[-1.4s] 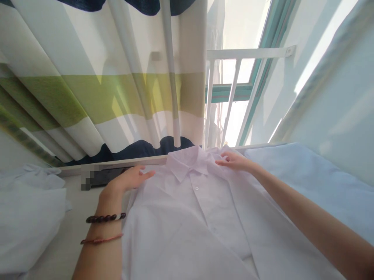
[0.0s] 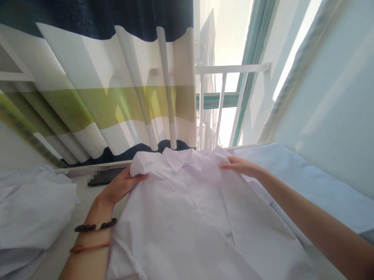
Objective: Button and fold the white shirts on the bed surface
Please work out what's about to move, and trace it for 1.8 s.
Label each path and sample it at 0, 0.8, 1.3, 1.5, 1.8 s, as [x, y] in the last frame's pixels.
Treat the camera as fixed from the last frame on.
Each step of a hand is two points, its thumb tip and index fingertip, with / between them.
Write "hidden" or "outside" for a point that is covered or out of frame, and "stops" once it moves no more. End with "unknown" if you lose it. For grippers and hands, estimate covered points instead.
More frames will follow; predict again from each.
white collared button-up shirt: [202, 218] [196, 141] [194, 111] [193, 196] [191, 222]

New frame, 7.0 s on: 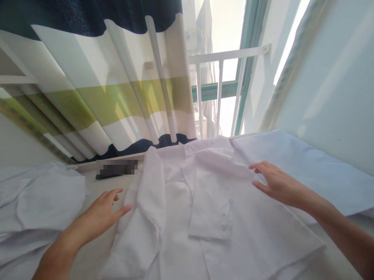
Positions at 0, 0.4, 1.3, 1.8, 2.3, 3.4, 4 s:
white collared button-up shirt: [202, 214] [202, 214] [196, 222] [194, 224] [202, 225] [200, 220] [200, 219]
left hand: [135, 201]/[128, 195] [154, 224]/[149, 206] [140, 198]/[142, 173] [154, 175]/[160, 161] [177, 201]/[177, 173] [189, 213]/[189, 200] [167, 184]/[176, 181]
right hand: [252, 185]/[248, 176] [253, 233]/[244, 207] [225, 277]/[210, 265] outside [249, 183]/[245, 175] [220, 218]/[219, 214] [249, 206]/[231, 196]

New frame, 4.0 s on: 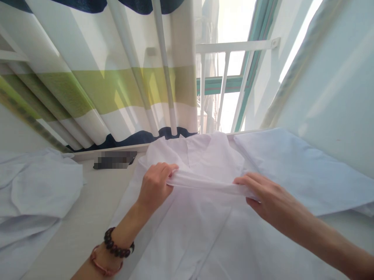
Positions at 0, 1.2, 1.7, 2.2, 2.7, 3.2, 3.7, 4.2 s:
white collared button-up shirt: [202, 210] [197, 193] [195, 190] [194, 187] [195, 184] [194, 189] [192, 172] [197, 198]
left hand: [169, 175]/[178, 172] [155, 147]/[150, 152] unknown
right hand: [250, 198]/[233, 189] [220, 147]/[223, 148] [204, 133]/[206, 134] [205, 129]/[206, 136] [210, 121]/[206, 113] [198, 139]/[203, 145] [200, 99]/[202, 102] [231, 200]/[227, 195]

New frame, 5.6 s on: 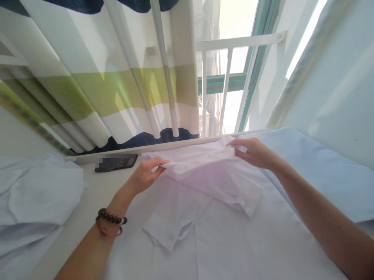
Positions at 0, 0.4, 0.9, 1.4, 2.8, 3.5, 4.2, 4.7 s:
white collared button-up shirt: [202, 210] [202, 211] [199, 211] [197, 212] [199, 201] [201, 194] [202, 192] [211, 197]
left hand: [168, 166]/[171, 167] [160, 172]/[160, 171] [158, 170]/[150, 177] [149, 176]/[150, 176] [161, 159]/[160, 155] [223, 161]/[220, 152] [237, 191]/[240, 192] [237, 150]/[235, 153]
right hand: [230, 150]/[225, 151] [239, 169]/[239, 165] [234, 161]/[243, 166] [241, 166]/[240, 166] [252, 142]/[248, 139] [243, 144]/[236, 141] [244, 146]/[239, 143] [245, 147]/[243, 145]

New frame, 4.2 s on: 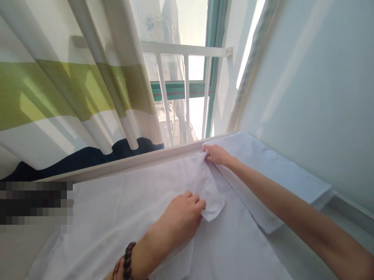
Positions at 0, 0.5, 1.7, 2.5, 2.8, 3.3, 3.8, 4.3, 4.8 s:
white collared button-up shirt: [164, 222] [170, 233] [155, 246] [160, 251] [162, 246] [163, 262] [165, 256] [164, 263] [167, 271]
left hand: [198, 217]/[202, 218] [187, 178]/[188, 178] [168, 279]/[178, 261] outside outside [160, 256]/[164, 263] unknown
right hand: [207, 156]/[203, 153] [208, 157]/[206, 156] [206, 201]/[206, 199] [237, 230]/[241, 239] [227, 262]/[221, 236] [221, 242]/[210, 229] [212, 279]/[202, 279] outside outside

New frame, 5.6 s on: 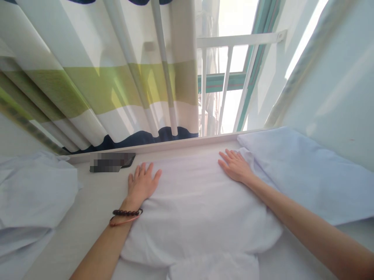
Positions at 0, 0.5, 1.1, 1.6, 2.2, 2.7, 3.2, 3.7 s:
white collared button-up shirt: [202, 218] [202, 218] [202, 218] [202, 218] [194, 201] [199, 204] stops
left hand: [159, 172]/[151, 164] [172, 163]/[163, 157] [174, 159]/[164, 154] [155, 161]/[147, 156] [154, 162]/[146, 156] [170, 242]/[177, 217] [166, 222]/[176, 221] [163, 239]/[175, 243]
right hand: [219, 161]/[220, 153] [202, 159]/[209, 151] [197, 150]/[197, 151] [213, 150]/[215, 145] [216, 151]/[221, 145] [236, 222]/[221, 202] [246, 219]/[236, 225] [250, 227]/[240, 234]

